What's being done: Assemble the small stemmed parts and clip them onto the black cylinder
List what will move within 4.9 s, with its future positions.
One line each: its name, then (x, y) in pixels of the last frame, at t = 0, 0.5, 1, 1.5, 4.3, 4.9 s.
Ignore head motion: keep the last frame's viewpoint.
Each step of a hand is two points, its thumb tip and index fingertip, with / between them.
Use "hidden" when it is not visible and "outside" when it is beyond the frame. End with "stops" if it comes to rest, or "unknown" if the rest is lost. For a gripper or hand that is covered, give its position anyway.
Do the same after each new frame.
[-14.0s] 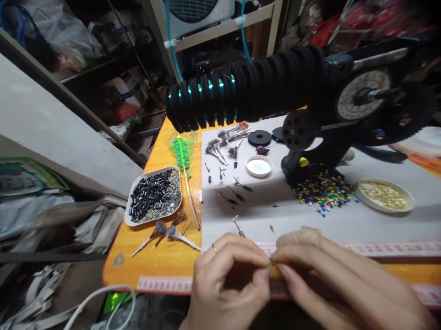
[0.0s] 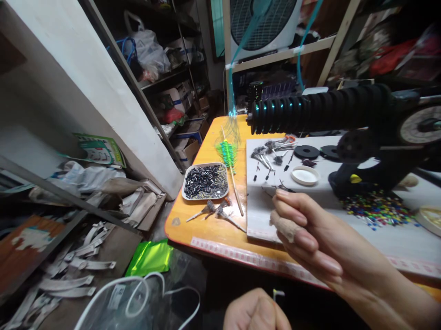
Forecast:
small black stemmed part on thin line: hidden hidden (258, 256) (264, 244) hidden (296, 286)
right hand: (274, 191)/(299, 224) (276, 191)/(302, 222) (272, 198)/(255, 208) (289, 186)/(260, 184) (280, 154)/(282, 181) (283, 164)/(298, 189)

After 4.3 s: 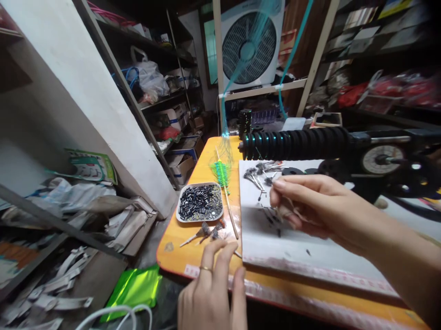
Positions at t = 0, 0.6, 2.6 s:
small black stemmed part on thin line: hidden (292, 318) (281, 287)
left hand: (243, 255)/(242, 235) (276, 271)/(311, 313) (263, 221)/(279, 216)
right hand: (269, 183)/(272, 207) (273, 191)/(287, 215) (298, 293)/(293, 308)

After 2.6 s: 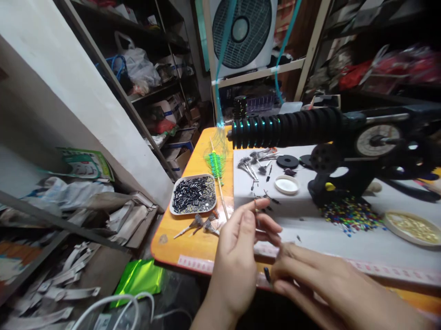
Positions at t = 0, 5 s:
small black stemmed part on thin line: (267, 274) (276, 262)
left hand: (249, 211)/(266, 206) (258, 205)/(271, 230)
right hand: (284, 279)/(279, 293) (287, 252)/(278, 250)

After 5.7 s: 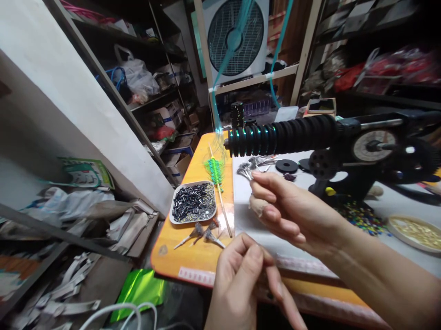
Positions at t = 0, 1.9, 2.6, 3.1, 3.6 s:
small black stemmed part on thin line: hidden (252, 244) (259, 263) (256, 258) (257, 253)
left hand: (253, 242)/(272, 263) (244, 244)/(251, 221) unknown
right hand: (250, 174)/(270, 198) (253, 177)/(271, 201) (275, 176)/(288, 206) (271, 188)/(295, 217) (273, 187)/(302, 220)

